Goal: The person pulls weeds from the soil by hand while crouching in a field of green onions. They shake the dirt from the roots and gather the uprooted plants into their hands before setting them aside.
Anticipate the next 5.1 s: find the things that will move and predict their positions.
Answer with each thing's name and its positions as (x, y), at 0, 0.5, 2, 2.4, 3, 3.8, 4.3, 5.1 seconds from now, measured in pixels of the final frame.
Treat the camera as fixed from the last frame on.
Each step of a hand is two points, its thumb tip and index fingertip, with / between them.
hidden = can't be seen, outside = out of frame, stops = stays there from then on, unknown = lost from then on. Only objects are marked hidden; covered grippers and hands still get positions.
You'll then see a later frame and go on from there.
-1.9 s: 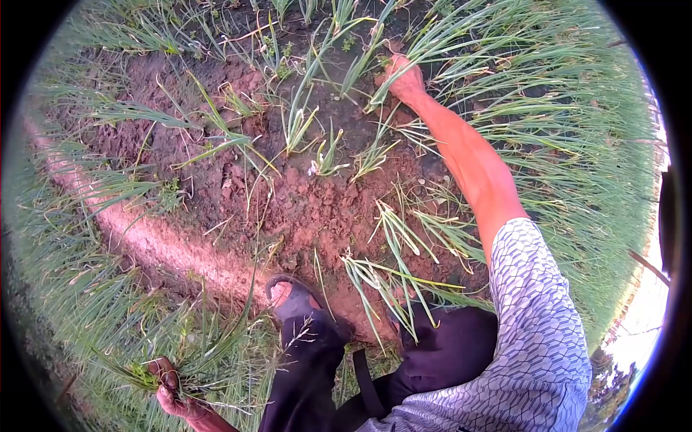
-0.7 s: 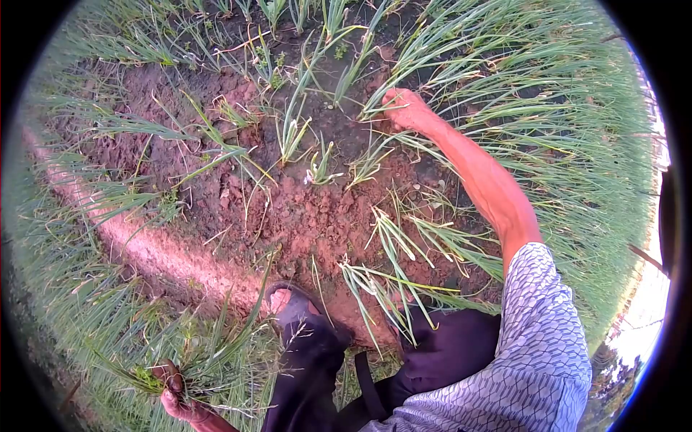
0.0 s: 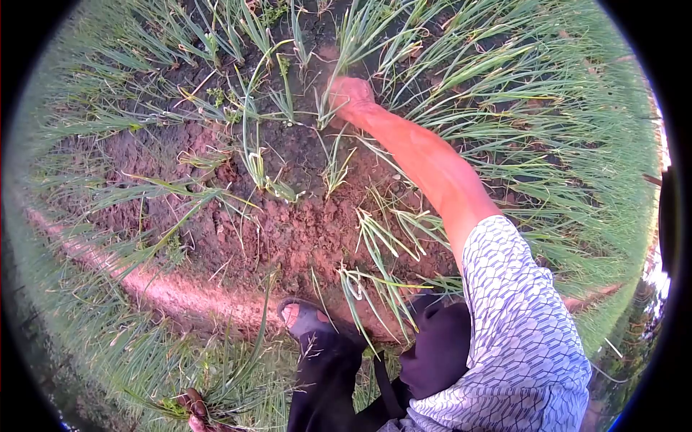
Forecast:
bundle of grassy weeds: (197, 408) (199, 407) outside outside outside (209, 411) (214, 426) outside
left hand: (182, 407)/(170, 385) (188, 422)/(180, 391) outside/(153, 429) outside outside/(187, 429) (193, 422)/(193, 411) (220, 424)/(220, 421) outside
right hand: (336, 101)/(337, 98) (358, 114)/(355, 111) (422, 173)/(417, 173) (435, 172)/(431, 174) (438, 170)/(436, 171) (442, 175)/(442, 174) (428, 171)/(429, 169) (399, 168)/(393, 160)

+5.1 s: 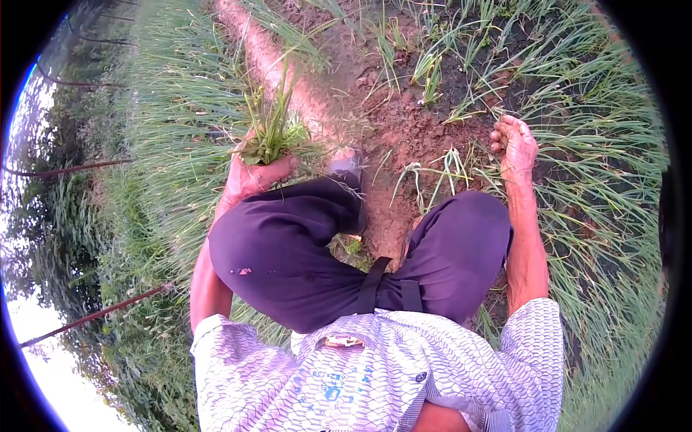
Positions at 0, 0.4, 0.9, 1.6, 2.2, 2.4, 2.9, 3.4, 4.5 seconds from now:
bundle of grassy weeds: (268, 143) (298, 93) (338, 13) (392, 18) (444, 31) (458, 45) (440, 48) (458, 59) (427, 40)
left hand: (294, 160)/(286, 139) (320, 121)/(317, 103) outside/(339, 17) (292, 119)/(286, 121) (305, 67)/(307, 66) (312, 61)/(315, 58) (322, 62)/(321, 60) (319, 57)/(318, 58) (326, 59)/(322, 59)
right hand: (504, 121)/(504, 118) (394, 45)/(389, 54) (311, 32)/(317, 27) (372, 28)/(383, 21) (425, 41)/(437, 36) (438, 52)/(452, 50) (422, 57)/(435, 53) (443, 58)/(464, 55) (410, 39)/(434, 43)

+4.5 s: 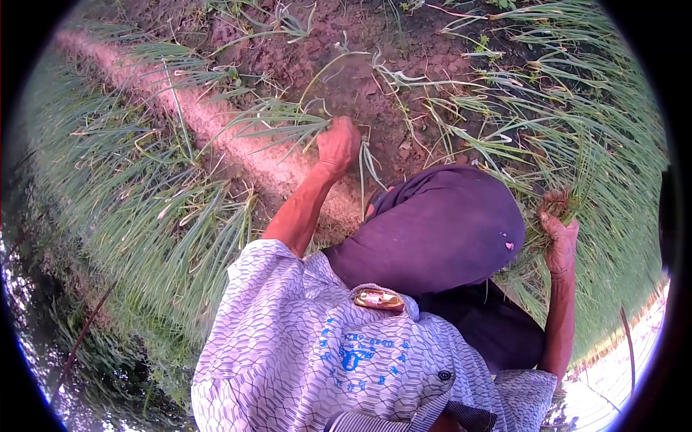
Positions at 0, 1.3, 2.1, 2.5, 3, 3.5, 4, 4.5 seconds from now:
bundle of grassy weeds: (557, 212) (565, 233) (565, 242) (566, 239) (564, 237) (564, 238) (561, 227) (563, 226)
left hand: (354, 128)/(347, 127) (351, 127)/(347, 126) (350, 131)/(348, 127) (337, 138)/(333, 128) (350, 151)/(353, 141) (300, 142)/(296, 141) (285, 107)/(280, 105) (275, 108)/(274, 106)
right hand: (546, 216)/(552, 193) (552, 240)/(568, 204) (551, 246)/(564, 216) (552, 245)/(565, 213) (551, 243)/(564, 210) (554, 243)/(566, 212) (549, 235)/(562, 200) (552, 235)/(569, 197)

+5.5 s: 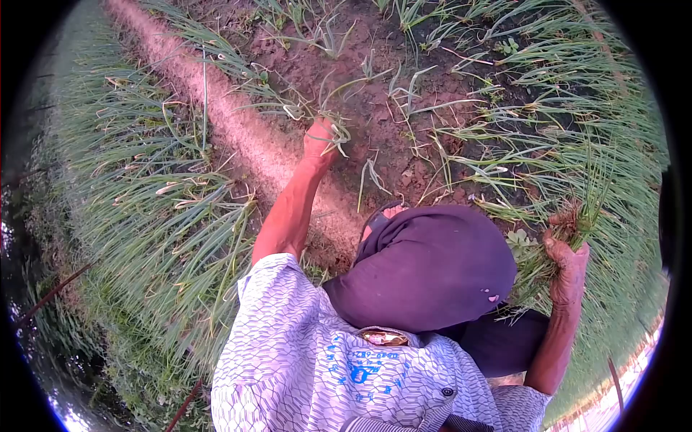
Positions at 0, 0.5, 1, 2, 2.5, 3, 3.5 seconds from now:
bundle of grassy weeds: (563, 232) (569, 239) (561, 232) (568, 228) (539, 94) (417, 59) (323, 75)
small leafy weed tuft: (322, 116) (246, 138) (251, 89) (215, 85) (496, 65) hidden hidden
left hand: (336, 132)/(332, 123) (260, 132)/(260, 128) (259, 90)/(256, 87) (232, 77)/(229, 72) (529, 96)/(516, 71) (438, 80)/(427, 65) (306, 62)/(328, 39)
right hand: (552, 243)/(563, 209) (565, 249)/(579, 214) (556, 234)/(566, 212) (570, 227)/(580, 200) (523, 73)/(504, 77) (517, 118)/(479, 95) (434, 161)/(436, 156)

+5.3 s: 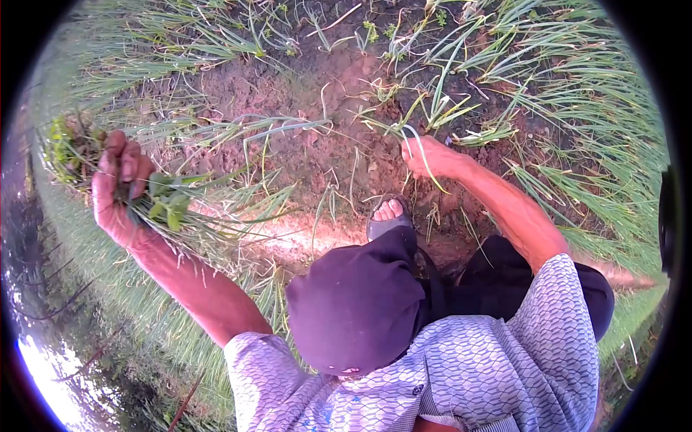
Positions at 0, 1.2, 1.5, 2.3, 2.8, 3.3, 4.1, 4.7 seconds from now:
bundle of grassy weeds: (124, 178) (277, 90) (280, 88) (282, 87) (279, 88) (279, 86) hidden hidden
handful of small weed sprigs: (370, 32) (370, 32) (370, 32) (370, 32) (370, 32) (370, 32) (389, 55) (384, 32)
left hand: (104, 167)/(113, 160) (286, 84)/(286, 89) (292, 82)/(291, 86) (295, 80)/(286, 89) stops
right hand: (409, 163)/(410, 165) (441, 79)/(432, 78) (415, 32)/(410, 33) (413, 26)/(410, 26) (389, 36)/(388, 32) (370, 28)/(372, 26) (401, 54)/(391, 50) (387, 34)/(381, 33)

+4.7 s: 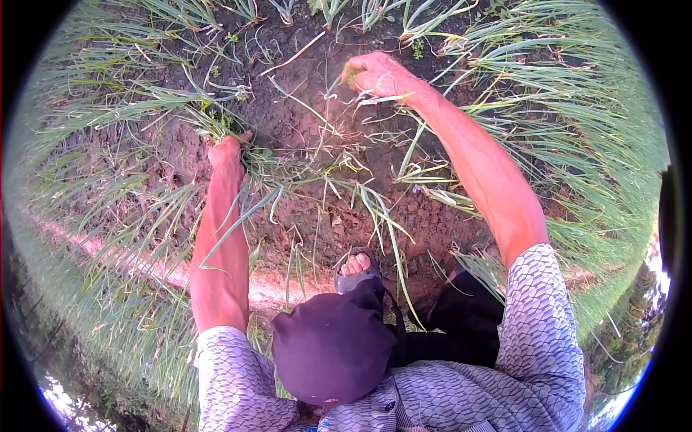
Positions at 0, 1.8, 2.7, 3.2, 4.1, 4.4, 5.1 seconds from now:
handful of small weed sprigs: (351, 75) hidden hidden hidden (630, 89) outside outside
right hand: (356, 82)/(348, 77) (390, 72)/(393, 79) (404, 26)/(399, 20) (407, 10)/(404, 8) unknown

